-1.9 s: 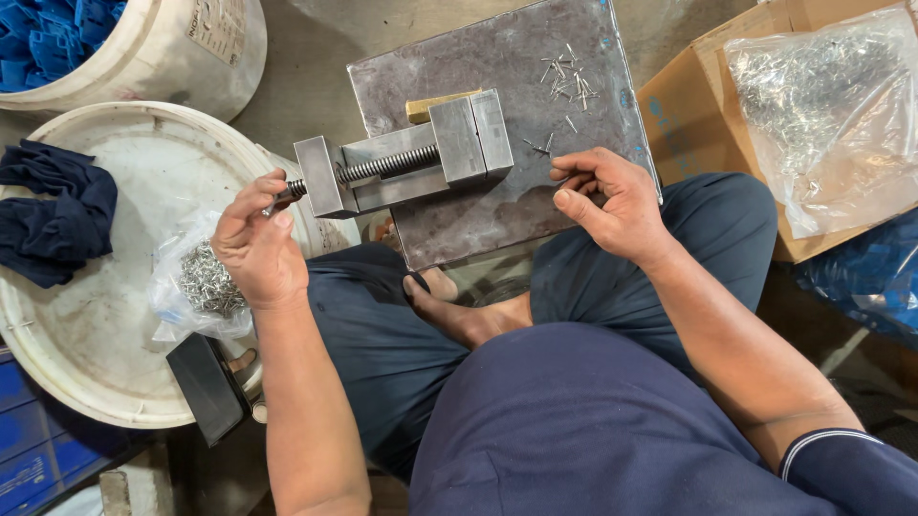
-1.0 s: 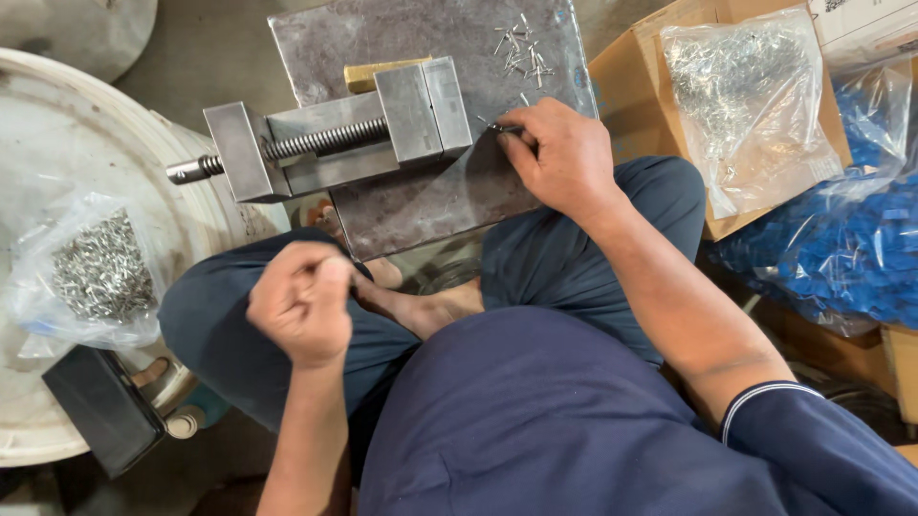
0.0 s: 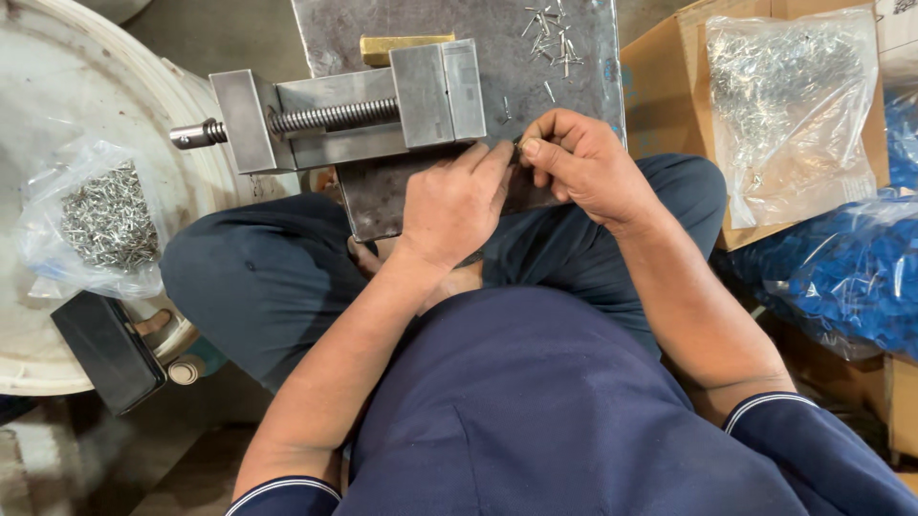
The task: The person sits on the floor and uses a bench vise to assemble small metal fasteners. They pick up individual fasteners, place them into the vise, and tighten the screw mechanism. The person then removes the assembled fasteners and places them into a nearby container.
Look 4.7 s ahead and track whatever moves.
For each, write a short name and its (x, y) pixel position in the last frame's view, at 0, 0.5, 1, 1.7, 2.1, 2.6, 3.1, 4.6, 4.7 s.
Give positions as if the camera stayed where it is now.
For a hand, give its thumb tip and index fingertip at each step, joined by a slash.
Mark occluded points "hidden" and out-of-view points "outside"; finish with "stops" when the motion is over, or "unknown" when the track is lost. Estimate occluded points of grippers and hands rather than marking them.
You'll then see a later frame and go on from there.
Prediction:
small metal pin: (516, 145) (504, 159) (514, 129) (513, 126) (488, 160) (475, 138) (438, 63) (440, 71) (440, 71)
small metal pin: hidden hidden hidden hidden (473, 154) (445, 143) (448, 143) (461, 174) (459, 173)
left hand: (508, 173)/(508, 143) (496, 175)/(490, 167) (502, 148)/(502, 146) (506, 148)/(497, 149) (480, 166)/(479, 162) (454, 156)/(460, 165) (464, 157)/(460, 175) (465, 182)/(461, 204) (465, 181)/(460, 200)
right hand: (526, 145)/(526, 151) (518, 152)/(515, 151) (526, 129)/(518, 122) (528, 132)/(523, 119) (496, 170)/(499, 138) (485, 132)/(487, 125) (445, 66)/(441, 51) (478, 172)/(474, 158) (476, 167)/(475, 153)

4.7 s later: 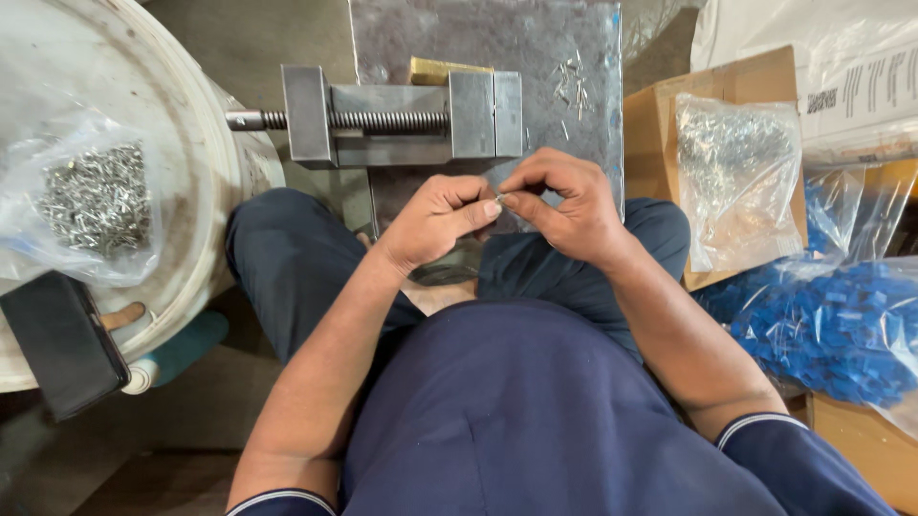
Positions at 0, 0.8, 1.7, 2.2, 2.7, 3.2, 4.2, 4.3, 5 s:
small metal pin: (498, 199) (497, 104) (497, 104) (497, 104) hidden hidden hidden hidden hidden
small metal pin: hidden hidden (512, 198) (525, 129) (498, 104) hidden hidden hidden hidden
bunch of small metal pins: (572, 83) (572, 83) (572, 83) (572, 83) (568, 82) (564, 81) (546, 157) stops
small metal pin: hidden hidden hidden hidden hidden hidden (573, 123) (569, 124) (509, 195)
left hand: (496, 208)/(487, 225) (497, 195)/(496, 199) (508, 205)/(505, 194) (497, 195)/(501, 194) (503, 199)/(503, 190) (491, 204)/(493, 196) (490, 209)/(488, 198) (491, 209)/(489, 198) (509, 208)/(508, 206)
right hand: (510, 196)/(511, 184) (531, 103)/(526, 88) (524, 196)/(521, 202) (531, 137)/(539, 128) (506, 107)/(510, 96) (533, 110)/(552, 44) (580, 129)/(590, 119) (578, 130)/(588, 122) (521, 195)/(522, 188)

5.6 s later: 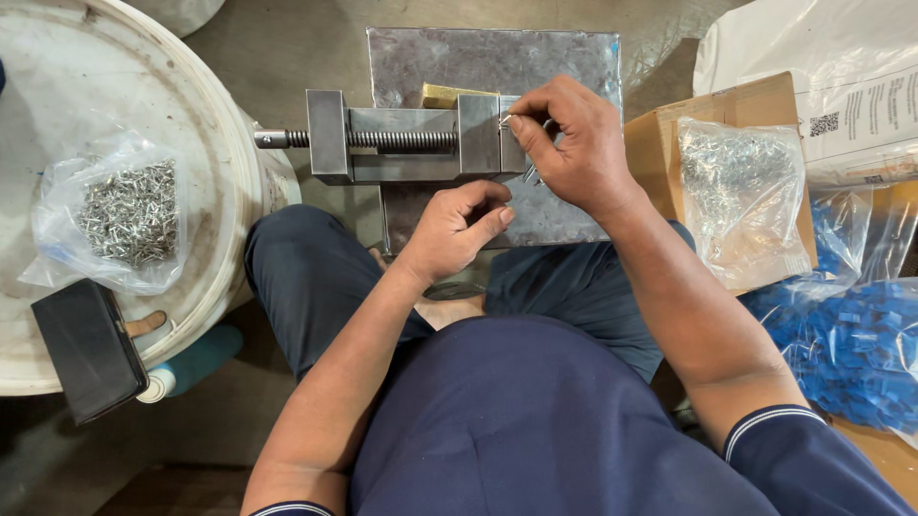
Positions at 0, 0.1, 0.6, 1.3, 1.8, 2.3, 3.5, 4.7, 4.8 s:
small metal pin: hidden hidden hidden (576, 175) (568, 204) (563, 201) (525, 167) hidden hidden
right hand: (513, 117)/(516, 111) (512, 117)/(515, 110) (580, 143)/(581, 133) (583, 185)/(584, 173) (585, 206)/(580, 197) (569, 198)/(583, 196) (532, 168)/(539, 161) (551, 186)/(554, 171) (546, 193)/(548, 175)

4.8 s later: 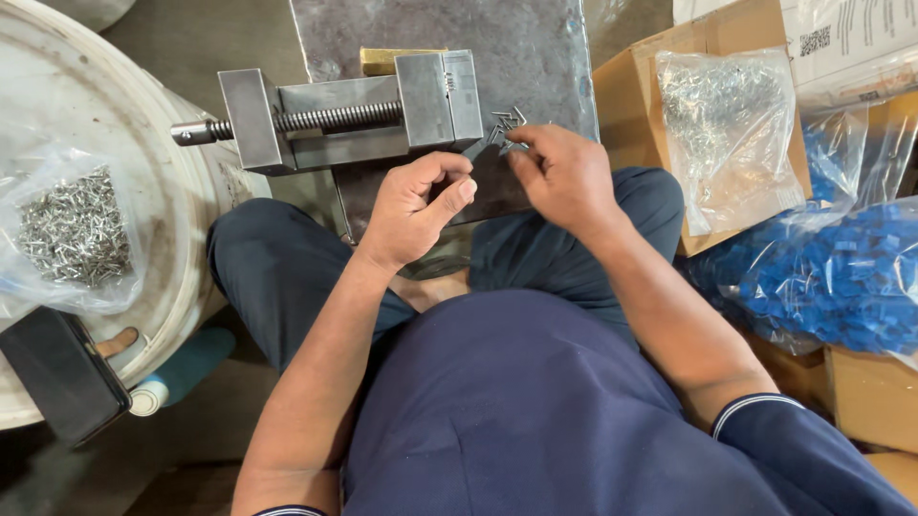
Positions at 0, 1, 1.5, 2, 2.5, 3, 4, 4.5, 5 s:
small metal pin: (509, 145) (480, 167) (483, 174) (458, 69) (454, 66) hidden hidden hidden hidden
small metal pin: hidden hidden hidden hidden hidden hidden (527, 149) (512, 178) (480, 160)
right hand: (514, 151)/(515, 131) (488, 171)/(497, 166) (491, 175)/(492, 171) (467, 65)/(476, 57) (469, 70)/(468, 57) (570, 125)/(572, 117) (532, 156)/(535, 146) (529, 171)/(525, 172) (486, 163)/(491, 154)

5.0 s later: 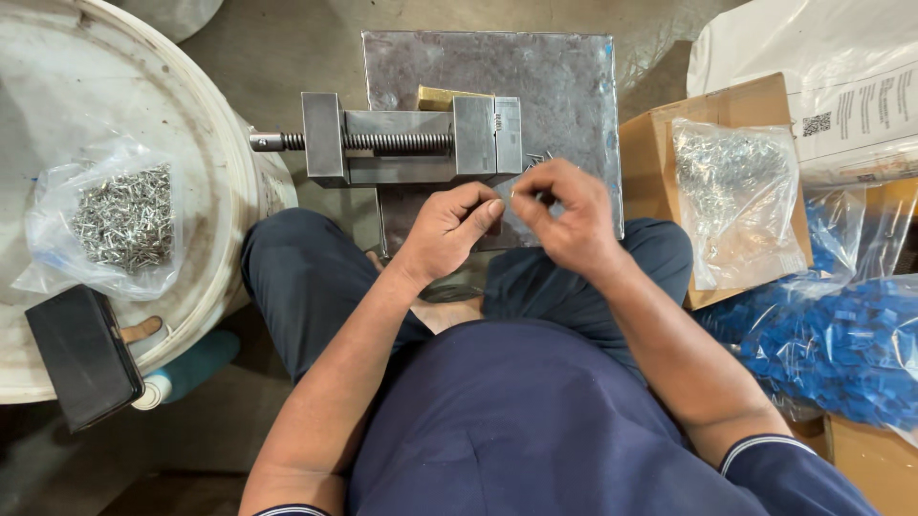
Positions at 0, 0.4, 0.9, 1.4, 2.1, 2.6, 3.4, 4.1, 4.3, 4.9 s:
small metal pin: (512, 195) (501, 131) (503, 117) (501, 108) hidden hidden hidden hidden hidden hidden
small metal pin: hidden hidden hidden hidden hidden (537, 183) (543, 188) (512, 220) (512, 216) (502, 210)
right hand: (518, 198)/(523, 191) (511, 130)/(515, 123) (509, 119)/(515, 112) (509, 110)/(515, 103) (564, 152)/(565, 140) (547, 186)/(550, 177) (553, 192)/(558, 184) (533, 215)/(526, 219) (529, 211)/(521, 218) (510, 207)/(517, 200)

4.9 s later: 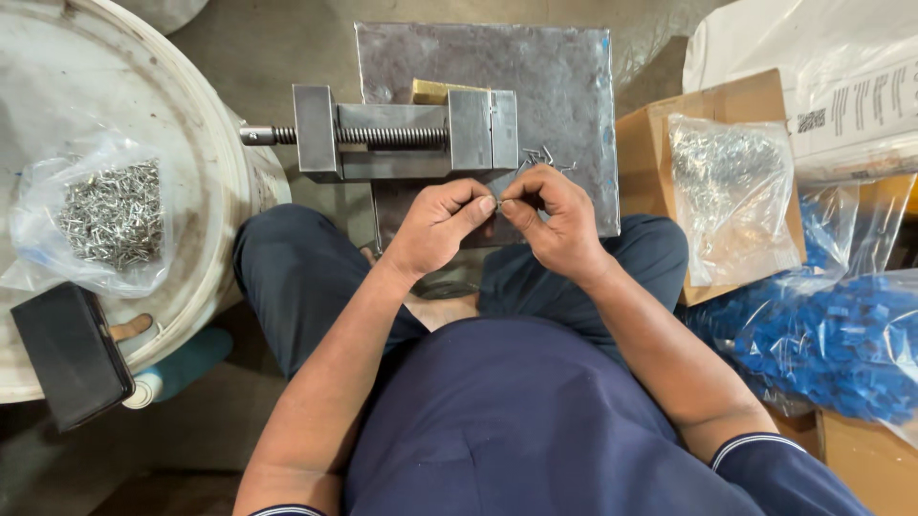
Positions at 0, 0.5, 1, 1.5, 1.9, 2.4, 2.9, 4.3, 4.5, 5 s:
small metal pin: (498, 205) (500, 106) (500, 105) hidden hidden hidden hidden hidden hidden hidden
small metal pin: hidden hidden hidden hidden hidden (519, 198) (514, 197) (506, 207) (499, 216) (486, 208)
right hand: (506, 202)/(513, 195) (512, 103)/(521, 96) (511, 103)/(518, 98) (535, 113)/(534, 101) (511, 212)/(521, 156) (555, 205)/(555, 194) (520, 200)/(521, 192) (513, 217)/(516, 205) (506, 220)/(511, 208) (495, 218)/(501, 205)

